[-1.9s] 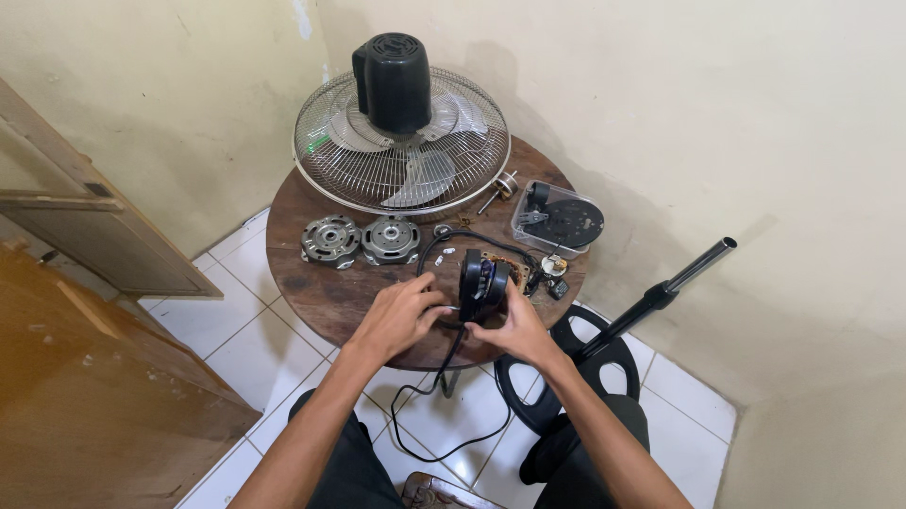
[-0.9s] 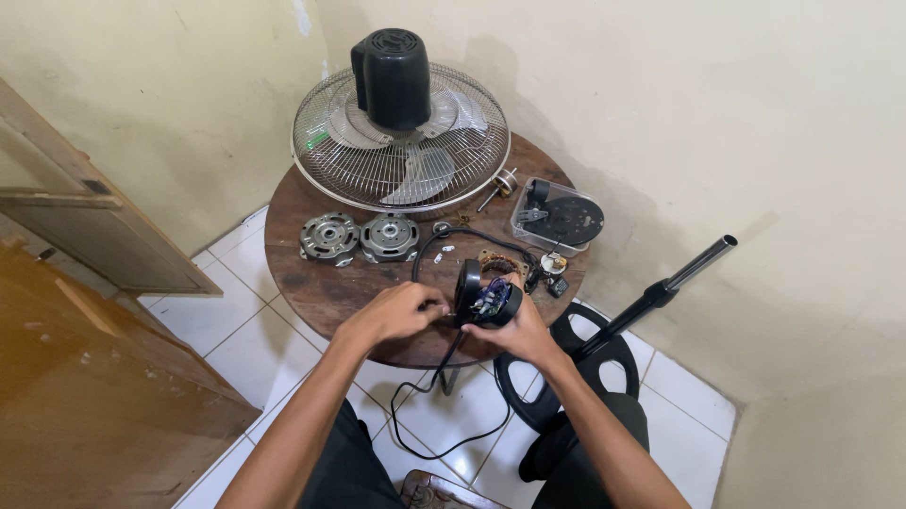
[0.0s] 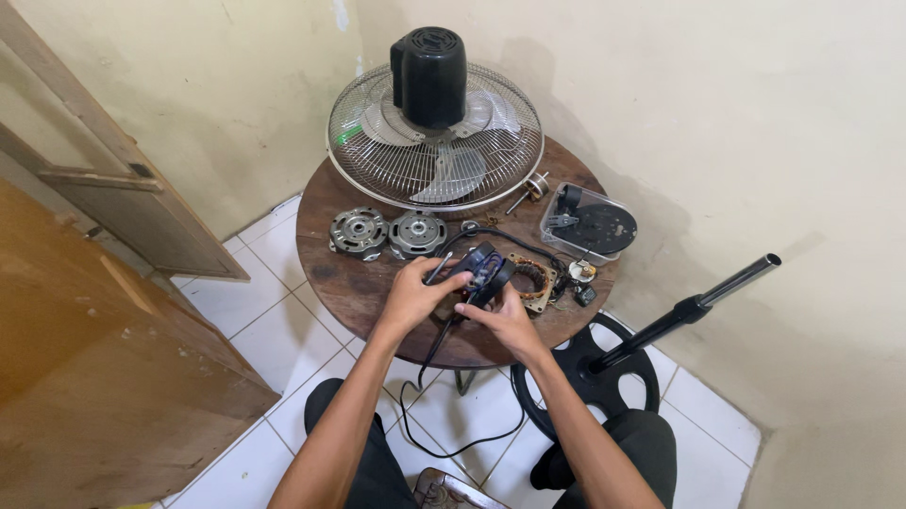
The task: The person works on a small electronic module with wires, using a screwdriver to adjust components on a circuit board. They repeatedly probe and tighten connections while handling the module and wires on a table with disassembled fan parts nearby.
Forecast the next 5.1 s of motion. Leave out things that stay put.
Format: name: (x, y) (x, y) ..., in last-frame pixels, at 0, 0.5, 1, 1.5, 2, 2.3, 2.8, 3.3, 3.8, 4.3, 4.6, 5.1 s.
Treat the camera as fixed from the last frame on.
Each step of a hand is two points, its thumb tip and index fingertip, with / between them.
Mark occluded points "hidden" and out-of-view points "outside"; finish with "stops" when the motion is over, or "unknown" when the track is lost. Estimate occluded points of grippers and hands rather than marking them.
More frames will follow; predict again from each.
black module with circuit board and cord: (491, 281) (456, 283) (463, 293) (466, 296) (467, 306) (470, 299) stops
black plastic module cover: (464, 269) (395, 276) (401, 280) (393, 277) stops
black-handled screwdriver: (437, 269) (371, 275) (379, 279) (434, 261) (454, 261) (458, 262) (453, 291) (452, 288) (452, 290) (452, 287) (452, 287) (445, 284)
left hand: (467, 277)/(454, 262) (382, 268)/(380, 281) (390, 276)/(372, 271) (445, 271)/(442, 261) (480, 275)/(459, 258) (488, 301)/(463, 257) (472, 300)/(461, 288) (469, 302)/(457, 287) (466, 300)/(457, 290) (465, 299)/(456, 291) (467, 302)/(456, 290) (467, 297)/(449, 288)
right hand: (462, 309)/(476, 275) (466, 289)/(451, 287) (468, 300)/(474, 296) (489, 275)/(492, 266) (484, 261)/(487, 254) (487, 262)/(489, 257) (492, 271)/(492, 259) (483, 314)/(481, 303) (479, 315)/(478, 309) (480, 314)/(475, 307) (476, 315)/(473, 309) (472, 314)/(473, 307)

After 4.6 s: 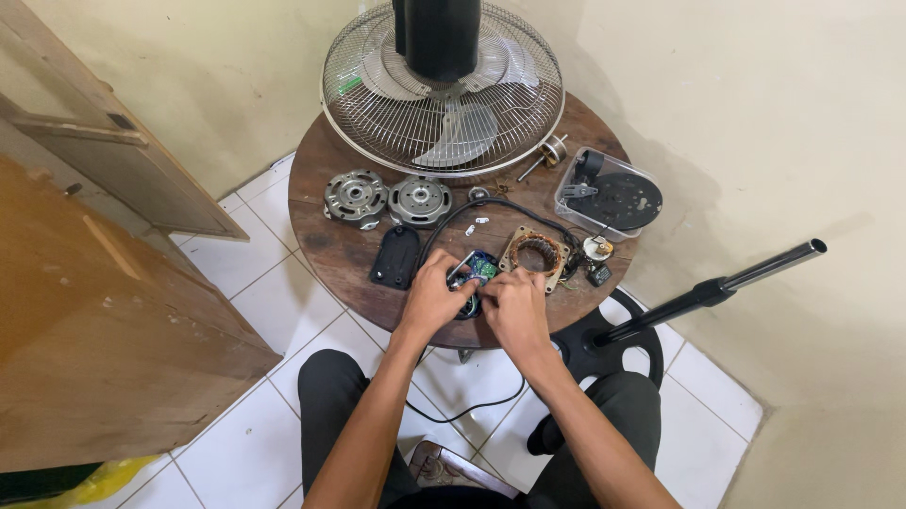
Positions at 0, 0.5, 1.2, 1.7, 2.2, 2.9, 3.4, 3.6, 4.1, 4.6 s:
black module with circuit board and cord: (474, 281) (472, 280) (468, 274) (467, 279) (467, 276) (465, 276) (475, 264) (479, 260) (477, 293) (468, 300)
black-handled screwdriver: (459, 267) (451, 263) (455, 275) (451, 279) (453, 279) (456, 285) hidden hidden hidden hidden
left hand: (475, 283)/(464, 270) (475, 279)/(456, 268) (455, 287)/(459, 271) (455, 287)/(457, 277) (455, 286)/(457, 273) (444, 289)/(451, 279) (463, 292)/(457, 284) (463, 286)/(465, 281) (470, 287)/(473, 267) (491, 266)/(517, 237)
right hand: (485, 299)/(481, 292) (480, 297)/(481, 290) (477, 286)/(475, 281) (478, 290)/(476, 281) (477, 289)/(474, 282) (472, 295)/(483, 274) (472, 291)/(487, 276) (473, 289)/(489, 275) (492, 288)/(492, 274) (482, 288)/(481, 272)

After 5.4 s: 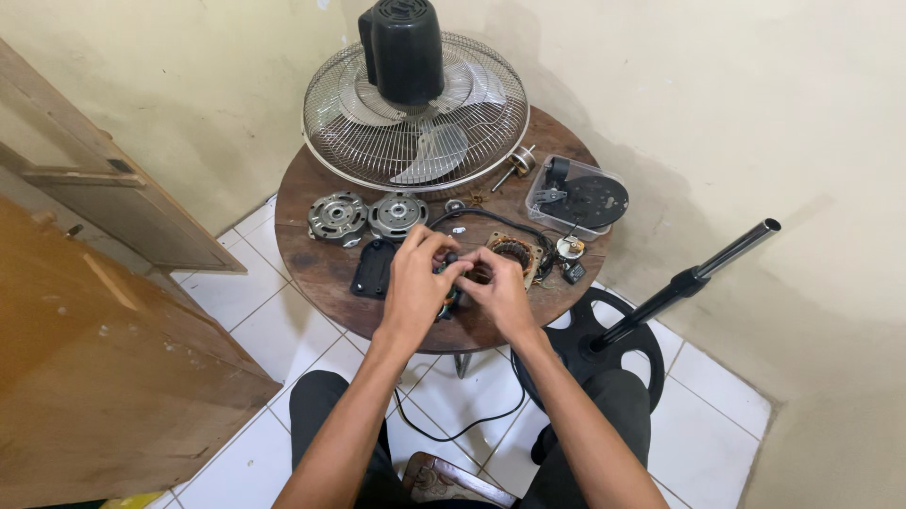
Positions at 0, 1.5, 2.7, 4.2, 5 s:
black-handled screwdriver: (444, 260) (434, 271) (444, 266) (380, 250) (428, 267)
small white plastic clip: (459, 230) (459, 230) (459, 230) (455, 225) (468, 252)
left hand: (467, 268)/(454, 247) (448, 273)/(448, 250) (443, 277)/(458, 249) (404, 258)/(413, 245) (447, 278)/(437, 277)
right hand: (458, 277)/(464, 264) (452, 325)/(472, 243) (453, 327)/(466, 259) (462, 232)/(453, 219) (469, 253)/(467, 249)

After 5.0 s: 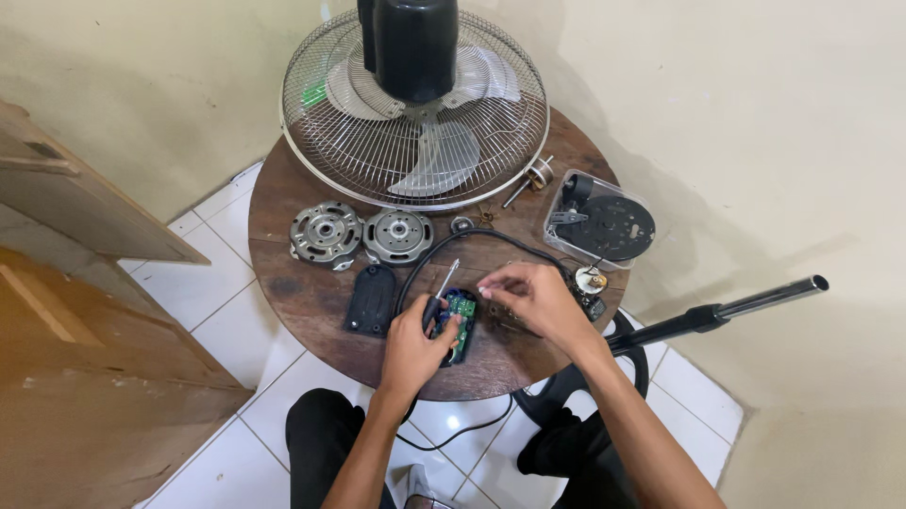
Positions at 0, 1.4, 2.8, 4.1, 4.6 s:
black-handled screwdriver: (435, 303) (441, 308) (427, 361) hidden hidden
small white plastic clip: (486, 291) (467, 336) (470, 340) (480, 341) (482, 340)
left hand: (458, 317)/(444, 313) (459, 330)/(446, 315) (427, 377)/(443, 349) (449, 370)/(458, 348) (452, 370)/(463, 349)
right hand: (486, 293)/(483, 285) (480, 331)/(472, 321) (472, 326)/(469, 301) (470, 327)/(471, 307) (471, 326)/(472, 308)

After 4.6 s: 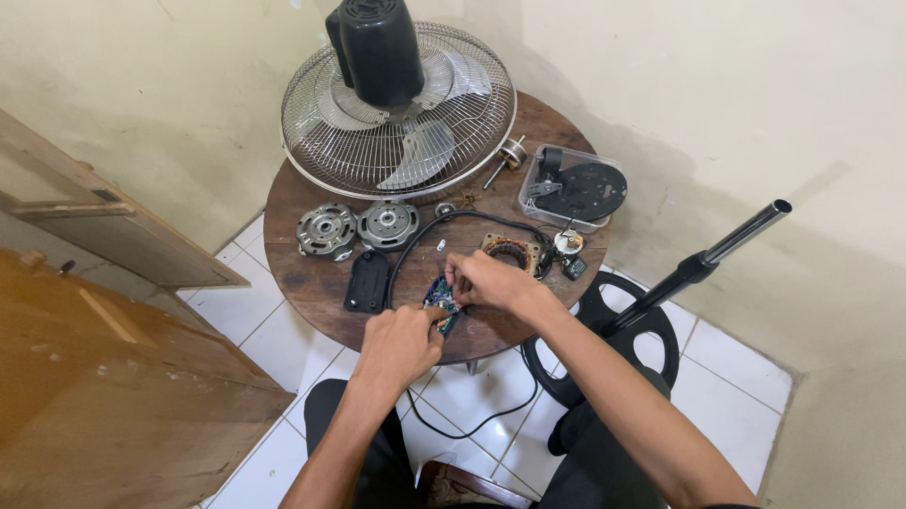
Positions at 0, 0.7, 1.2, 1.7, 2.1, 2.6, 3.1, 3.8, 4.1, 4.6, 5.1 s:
black-handled screwdriver: hidden (442, 286) (432, 262) (425, 256) (434, 262) (440, 264) (436, 288) (426, 289) (426, 284) (424, 286) (427, 292)
left hand: (432, 333)/(444, 315) (433, 312)/(434, 290) (442, 272)/(432, 244) (435, 263)/(424, 232) (443, 267)/(433, 236) (444, 275)/(439, 240) (456, 287)/(450, 274) (439, 290)/(436, 267) (434, 291)/(433, 260) (439, 286)/(435, 266) (431, 296)/(434, 270)
right hand: (456, 299)/(456, 282) (465, 300)/(459, 284) (459, 298)/(454, 280) (458, 300)/(465, 280) (456, 301)/(463, 283) (454, 302)/(459, 282) (458, 303)/(459, 273) (463, 313)/(458, 287) (463, 322)/(454, 295) (454, 322)/(451, 305) (455, 313)/(453, 302)

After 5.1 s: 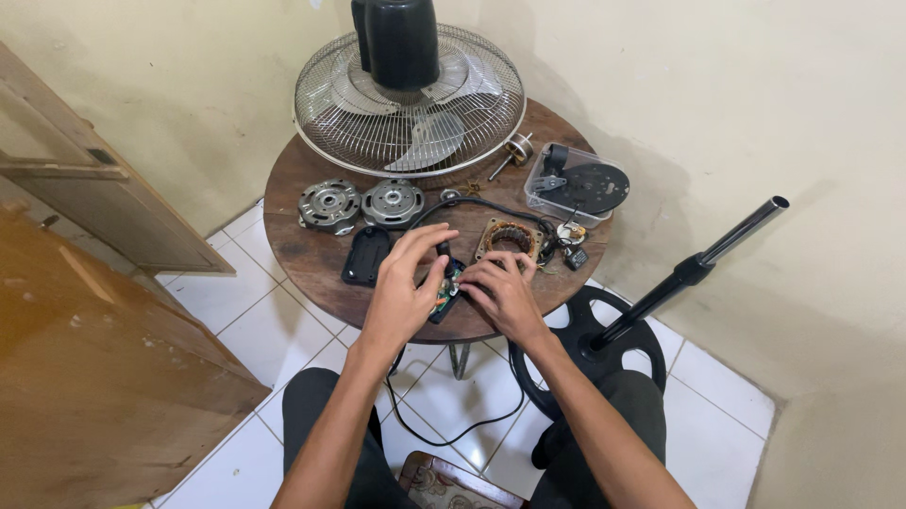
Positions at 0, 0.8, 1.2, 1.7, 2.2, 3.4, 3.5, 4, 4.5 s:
black-handled screwdriver: (443, 254) (429, 264) (430, 262) (430, 260) (431, 259) (449, 271) (452, 272) (451, 261) (455, 261)
left hand: (446, 259)/(453, 232) (439, 262)/(447, 239) (440, 260)/(446, 236) (441, 258)/(447, 234) (441, 259)/(448, 234) (454, 272)/(467, 248) (462, 279)/(464, 254) (458, 259)/(470, 231) (457, 264)/(472, 232)

